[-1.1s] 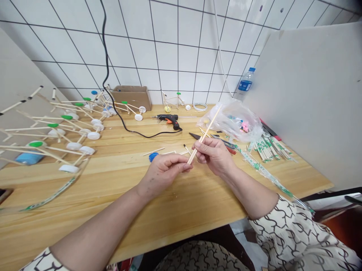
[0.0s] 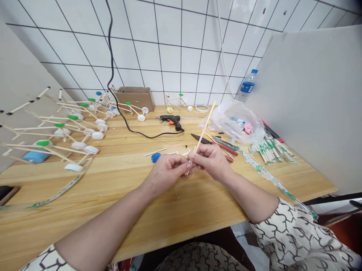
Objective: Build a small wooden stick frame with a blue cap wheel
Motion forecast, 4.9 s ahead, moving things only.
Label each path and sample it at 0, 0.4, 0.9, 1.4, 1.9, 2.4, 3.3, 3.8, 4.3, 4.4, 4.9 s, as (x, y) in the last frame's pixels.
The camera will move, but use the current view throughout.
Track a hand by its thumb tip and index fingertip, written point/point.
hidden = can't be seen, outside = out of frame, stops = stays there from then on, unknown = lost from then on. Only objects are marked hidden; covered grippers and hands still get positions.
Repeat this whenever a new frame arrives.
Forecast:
long wooden stick: (201, 138) (203, 139) (202, 140) (198, 142) (197, 142) (174, 131) (176, 131) (179, 133) (190, 137) (192, 139) (197, 142)
short wooden stick: (191, 160) (190, 162) (190, 164) (187, 166) (186, 166) (173, 150) (176, 151) (178, 152) (183, 159) (184, 161) (186, 165)
left hand: (195, 165)/(192, 173) (193, 166)/(191, 174) (198, 164)/(195, 172) (196, 161)/(196, 168) (195, 162)/(193, 169) (179, 146)/(182, 152) (182, 150)/(183, 157) (184, 152)/(185, 159) (189, 155)/(190, 162) (190, 157)/(191, 166) (194, 161)/(194, 170)
right hand: (188, 156)/(192, 163) (191, 151)/(194, 157) (191, 151)/(194, 158) (186, 154)/(192, 162) (186, 155)/(190, 160) (180, 173)/(179, 160) (181, 169)/(174, 167) (180, 170)/(175, 171) (187, 155)/(188, 151) (186, 156)/(189, 153) (185, 156)/(191, 158)

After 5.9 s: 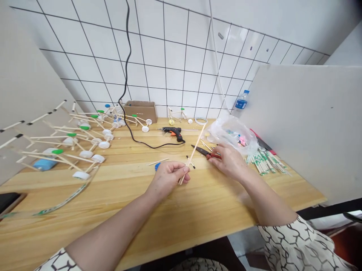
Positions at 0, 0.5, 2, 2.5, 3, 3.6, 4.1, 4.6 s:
red-handled pliers: (209, 155) (211, 156) (219, 188) (218, 189) (218, 190) (217, 190) (216, 191) (214, 190)
long wooden stick: (193, 153) (199, 158) (202, 171) (204, 174) stops
short wooden stick: (184, 172) (187, 177) (187, 184) (188, 188) stops
left hand: (193, 168)/(190, 175) (196, 173)/(193, 180) (195, 183)/(193, 189) (198, 187)/(195, 193) stops
right hand: (211, 157)/(211, 157) (213, 160)/(215, 162) (233, 219)/(216, 202) (231, 219)/(217, 205) (230, 221)/(217, 207) (228, 220)/(217, 207) (227, 219)/(217, 208) (223, 214)/(212, 189)

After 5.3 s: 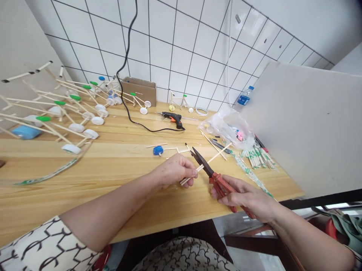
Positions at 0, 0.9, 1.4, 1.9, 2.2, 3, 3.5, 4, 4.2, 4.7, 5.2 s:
red-handled pliers: (215, 178) (215, 184) (215, 186) (215, 186) (217, 186) (220, 169) (220, 169) (220, 169) (209, 151) (230, 162) (230, 162)
long wooden stick: (208, 163) (206, 170) (205, 173) (212, 149) (212, 149) (202, 145) (199, 152) (194, 161) (199, 157) (198, 163) (194, 160)
short wooden stick: (192, 174) (191, 177) (190, 180) (189, 181) (187, 176) (186, 157) (177, 140) (178, 141) (182, 148) (182, 161) (184, 159)
left hand: (201, 175)/(196, 181) (200, 178)/(196, 182) (196, 182)/(195, 184) (198, 183)/(195, 187) (197, 178)/(192, 183) (196, 154)/(192, 159) (185, 139)/(181, 142) (184, 140)/(182, 145) (188, 149)/(185, 156) (181, 161)/(177, 166) (184, 156)/(182, 162)
right hand: (224, 203)/(212, 187) (230, 212)/(218, 201) (231, 215)/(219, 202) (230, 211)/(217, 199) (221, 205)/(222, 201) (209, 149)/(206, 149) (208, 151)/(203, 150) (201, 172)/(198, 171) (207, 167)/(203, 168) (206, 164)/(203, 169) (198, 161)/(197, 165)

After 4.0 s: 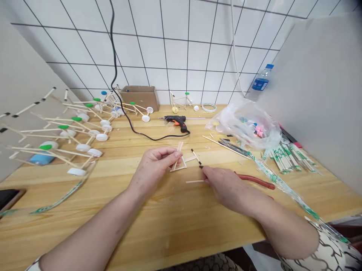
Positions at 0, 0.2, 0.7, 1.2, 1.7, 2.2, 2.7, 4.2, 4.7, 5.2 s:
red-handled pliers: (240, 178) (218, 162) (247, 183) stops
long wooden stick: (197, 181) (203, 176) (201, 186) (196, 182) (193, 186) (199, 172) (200, 180) (199, 186) stops
short wooden stick: (177, 154) (184, 161) (188, 172) (189, 172) (191, 178) (192, 172) (199, 175) hidden hidden hidden
left hand: (184, 153)/(183, 158) (191, 163)/(189, 171) (187, 174)/(184, 178) (189, 169)/(188, 175) (199, 177)/(196, 188) (200, 172)/(198, 180) (203, 184)/(206, 185) (201, 186)/(201, 192) (199, 185)/(200, 194) (200, 185)/(202, 192)
right hand: (212, 185)/(207, 185) (220, 179)/(214, 180) (217, 175)/(214, 182) (207, 173)/(205, 178) (201, 175)/(202, 177) (199, 169)/(200, 164) (197, 176)/(201, 182) (199, 184)/(200, 188) (199, 185)/(200, 189) (199, 184)/(203, 188)

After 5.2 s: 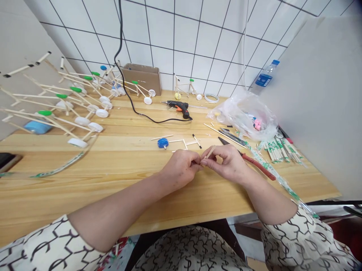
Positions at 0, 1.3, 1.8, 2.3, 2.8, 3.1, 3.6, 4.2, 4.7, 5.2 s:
red-handled pliers: (245, 157) (245, 157) (245, 157) (245, 157) (245, 157) (245, 157) (245, 157) (240, 153) (242, 160) (240, 169)
long wooden stick: (208, 155) (209, 155) (209, 152) (208, 151) (206, 152) (207, 153) (206, 155) (202, 153) stops
short wooden stick: hidden (204, 166) (201, 163) (201, 161) (197, 163) (198, 163) (197, 164) (194, 162) (193, 163) (192, 160)
left hand: (200, 165)/(202, 171) (212, 165)/(208, 176) (210, 160)/(209, 168) (208, 157)/(209, 162) (204, 158)/(203, 163) (205, 159)/(205, 164) (205, 158)/(208, 165) (203, 157)/(202, 163) (202, 157)/(200, 163) (203, 157)/(199, 162)
right hand: (201, 161)/(204, 166) (203, 157)/(207, 158) (203, 154)/(206, 154) (202, 152)/(205, 154) (201, 153)/(204, 154) (201, 152)/(204, 154) (201, 154)/(204, 155) (232, 155)/(235, 156) (243, 164)/(246, 172) (251, 183)/(238, 182)

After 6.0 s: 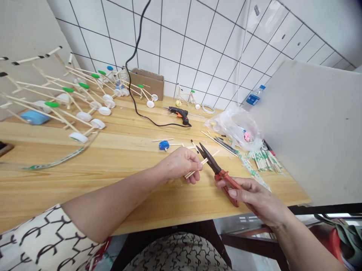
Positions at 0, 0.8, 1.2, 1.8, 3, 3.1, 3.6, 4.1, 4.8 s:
red-handled pliers: (222, 175) (221, 175) (221, 175) (222, 175) (223, 177) (223, 179) stops
long wooden stick: (204, 163) (205, 164) (205, 165) (205, 165) (206, 167) (205, 168) (204, 174) (202, 174) (197, 178)
short wooden stick: (196, 168) (197, 170) (197, 170) (197, 170) (198, 171) (197, 173) (196, 178) stops
left hand: (205, 167)/(201, 173) (205, 169)/(202, 175) (204, 169)/(202, 176) (206, 170)/(203, 176) (206, 171)/(203, 177) (207, 173)/(203, 178) (207, 178)/(202, 182) stops
right hand: (228, 192)/(218, 185) (226, 191)/(217, 186) (227, 191)/(219, 187) (227, 191)/(218, 188) (230, 202)/(217, 184) (229, 201)/(217, 185) (235, 211)/(227, 201) (236, 207)/(222, 194) (233, 204)/(225, 194)

